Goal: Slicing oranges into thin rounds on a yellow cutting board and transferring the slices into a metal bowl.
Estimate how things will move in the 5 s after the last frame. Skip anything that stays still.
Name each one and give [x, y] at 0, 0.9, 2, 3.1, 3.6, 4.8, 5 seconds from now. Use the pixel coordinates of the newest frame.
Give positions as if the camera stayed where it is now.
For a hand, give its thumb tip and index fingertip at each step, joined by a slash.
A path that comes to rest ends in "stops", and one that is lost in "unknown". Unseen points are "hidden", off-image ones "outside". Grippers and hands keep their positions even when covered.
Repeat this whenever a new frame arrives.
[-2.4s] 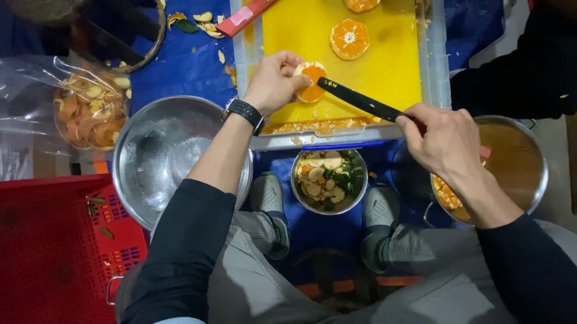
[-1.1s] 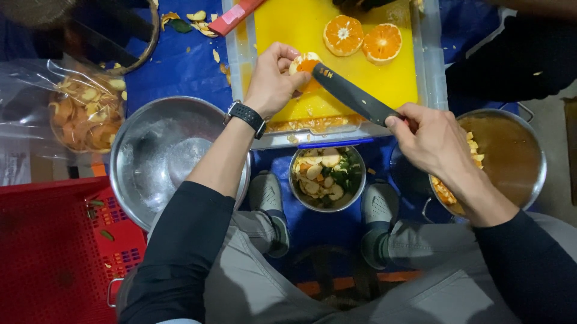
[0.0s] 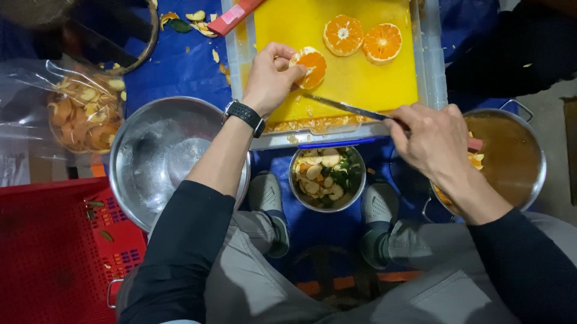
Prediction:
black-bladed knife with red handle: [388, 119] [375, 125] [395, 112] [401, 108] [394, 108] [387, 125] [399, 114]
peeled orange slice: [308, 67] [282, 75] [302, 70] [304, 67] [306, 73] [288, 75] [285, 78]
left hand: [304, 67]/[294, 58] [281, 80]/[278, 65] [309, 72]/[301, 60] [304, 76]/[299, 58] [302, 69]/[300, 64] [280, 68]/[284, 68] [280, 82]/[273, 70]
right hand: [386, 122]/[389, 116] [368, 131]/[370, 123] [392, 116]/[398, 119] [399, 111]/[402, 108] [390, 111]/[392, 105] [379, 131]/[381, 121] [394, 119]/[399, 111]

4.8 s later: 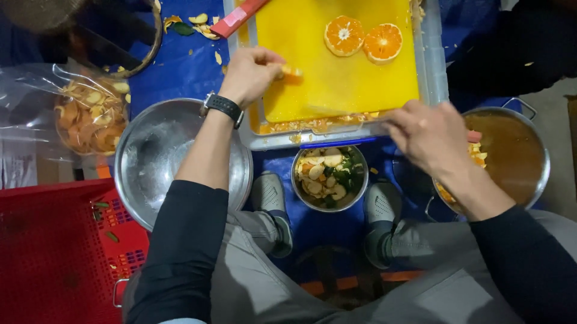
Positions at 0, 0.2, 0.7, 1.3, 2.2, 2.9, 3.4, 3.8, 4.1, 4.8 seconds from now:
black-bladed knife with red handle: [388, 121] [400, 110] [401, 112] [401, 113] [399, 111] [359, 124] [340, 114] [338, 128] [325, 123] [371, 161]
peeled orange slice: [288, 73] [286, 76] [288, 83] [287, 92] [296, 58] [305, 81] [304, 81] [303, 81] [303, 81] [309, 85]
left hand: [281, 66]/[285, 66] [281, 80]/[273, 69] [274, 72]/[280, 69] [290, 93]/[288, 86] [295, 56]/[292, 51] [303, 102]/[295, 72] [306, 98]/[299, 70] [302, 98]/[291, 75] [302, 98]/[293, 77] [302, 103]/[307, 72]
right hand: [380, 127]/[382, 117] [395, 115]/[400, 108] [395, 115]/[401, 110] [394, 117]/[402, 115] [396, 115]/[400, 116] [356, 133]/[352, 123] [333, 116]/[331, 109] [331, 137]/[327, 126] [319, 128]/[316, 123] [369, 170]/[363, 160]

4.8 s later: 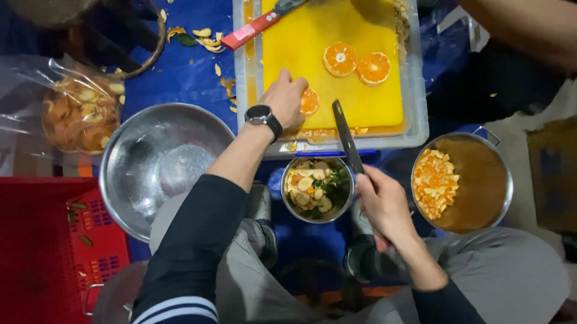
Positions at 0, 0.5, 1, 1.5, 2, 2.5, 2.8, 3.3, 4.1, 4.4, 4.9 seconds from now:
black-bladed knife with red handle: [359, 171] [340, 148] [327, 138] [328, 154] [328, 155] [407, 143] [420, 142] [422, 144] [407, 147] [406, 137] [360, 160]
peeled orange slice: [305, 101] [308, 103] [309, 102] [310, 103] [310, 103] [338, 99] [346, 101] stops
peeled orange slice: [373, 67] [373, 67] [373, 67] [373, 67] [373, 67] [373, 67] [373, 67] [373, 67] [375, 69] [376, 60] [297, 82]
orange slice with white core: [341, 59] [341, 59] [341, 59] [341, 59] [341, 59] [341, 59] [341, 58] [336, 45] stops
left hand: [298, 116]/[303, 89] [315, 119]/[303, 91] [311, 117]/[304, 91] [304, 119]/[295, 96] [301, 117]/[295, 97] [341, 119]/[337, 86] [350, 68]/[331, 38] [321, 52]/[336, 31] [366, 85]/[375, 53] [363, 76]/[376, 52] [293, 80]/[292, 83]
right hand: [358, 179]/[352, 170] [333, 149]/[331, 140] [323, 141]/[321, 136] [324, 157]/[321, 151] [325, 159]/[322, 149] [396, 148]/[393, 136] [421, 146]/[406, 146] [421, 149]/[411, 145] [415, 143]/[402, 144] [412, 136]/[401, 132] [359, 157]/[352, 172]

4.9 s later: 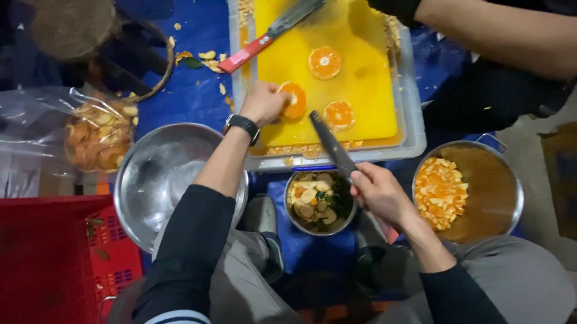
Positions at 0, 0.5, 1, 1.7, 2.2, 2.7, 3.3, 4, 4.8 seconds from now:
black-bladed knife with red handle: [352, 175] [326, 171] [309, 148] [324, 164] [337, 186] [334, 192] [333, 179] [317, 166] [331, 179]
peeled orange slice: [291, 100] [286, 120] [286, 121] [286, 121] [285, 124] [271, 107] [296, 125] [299, 128] [303, 125]
left hand: [287, 98]/[287, 100] [278, 119]/[276, 108] [277, 118]/[279, 108] [281, 121]/[275, 110] [277, 130]/[277, 115] [272, 109]/[263, 97] [287, 125]/[286, 114] [288, 126]/[288, 124] [286, 132]/[287, 123]
right hand: [351, 171]/[345, 186] [323, 174]/[319, 168] [306, 149]/[304, 146] [319, 168]/[319, 159] [343, 189]/[333, 191] [337, 203]/[334, 185] [330, 187]/[329, 174] [312, 172]/[311, 167] [323, 184]/[326, 174]

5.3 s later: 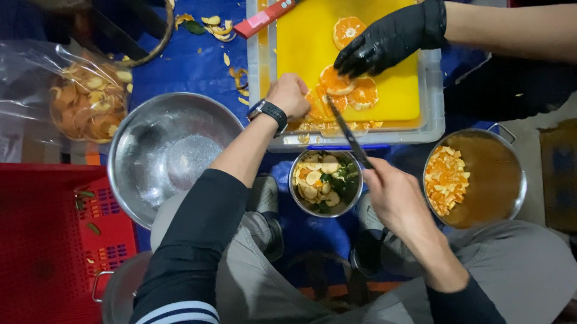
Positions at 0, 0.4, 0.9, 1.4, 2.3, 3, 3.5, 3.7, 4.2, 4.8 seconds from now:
black-bladed knife with red handle: [367, 163] [389, 157] [400, 138] [373, 157] [369, 143] [355, 145] [348, 141] [355, 147] [345, 151] [369, 136]
thick orange slice with white rim: [336, 80] [337, 78] [321, 53] stops
left hand: [302, 109]/[306, 96] [324, 100]/[332, 100] [321, 107]/[344, 96] [318, 126]/[324, 92] [328, 123]/[326, 83] [331, 121]/[323, 82] [330, 118]/[324, 84] [327, 116]/[323, 84] [326, 118]/[316, 89] [327, 121]/[319, 85]
right hand: [361, 173]/[359, 162] [385, 161]/[382, 153] [395, 144]/[390, 137] [373, 163]/[367, 154] [364, 145]/[360, 138] [349, 150]/[351, 140] [343, 145]/[340, 137] [347, 152]/[345, 146] [339, 159]/[338, 150] [358, 145]/[354, 136]

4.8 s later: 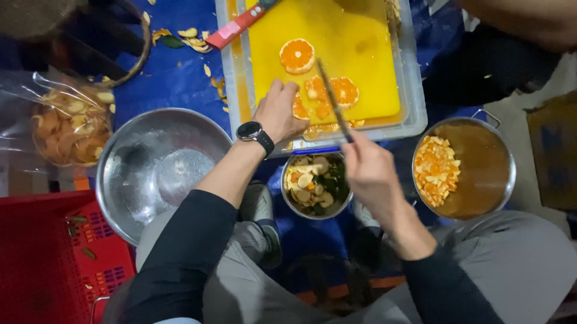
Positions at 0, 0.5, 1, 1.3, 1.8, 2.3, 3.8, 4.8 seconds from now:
black-bladed knife with red handle: [349, 138] [390, 145] [375, 141] [367, 141] [356, 135] [428, 168] [361, 157] [480, 203]
peeled orange slice: [343, 92] [343, 92] [345, 87] [347, 82] [343, 67] [434, 84] hidden hidden
peeled orange slice: [310, 100] [314, 91] [334, 84] [344, 81] [342, 66] [432, 85] hidden hidden
left hand: [308, 125]/[297, 90] [319, 90]/[308, 76] [356, 79]/[334, 67] [347, 79]/[338, 68] [344, 68]/[341, 55] [433, 89]/[435, 72] [322, 108]/[317, 92] [415, 121]/[416, 115]
right hand: [338, 148]/[335, 139] [387, 148]/[381, 149] [373, 144]/[369, 136] [370, 142]/[361, 135] [356, 127]/[354, 136] [430, 162]/[420, 168] [359, 160]/[354, 165] [482, 219]/[478, 206]

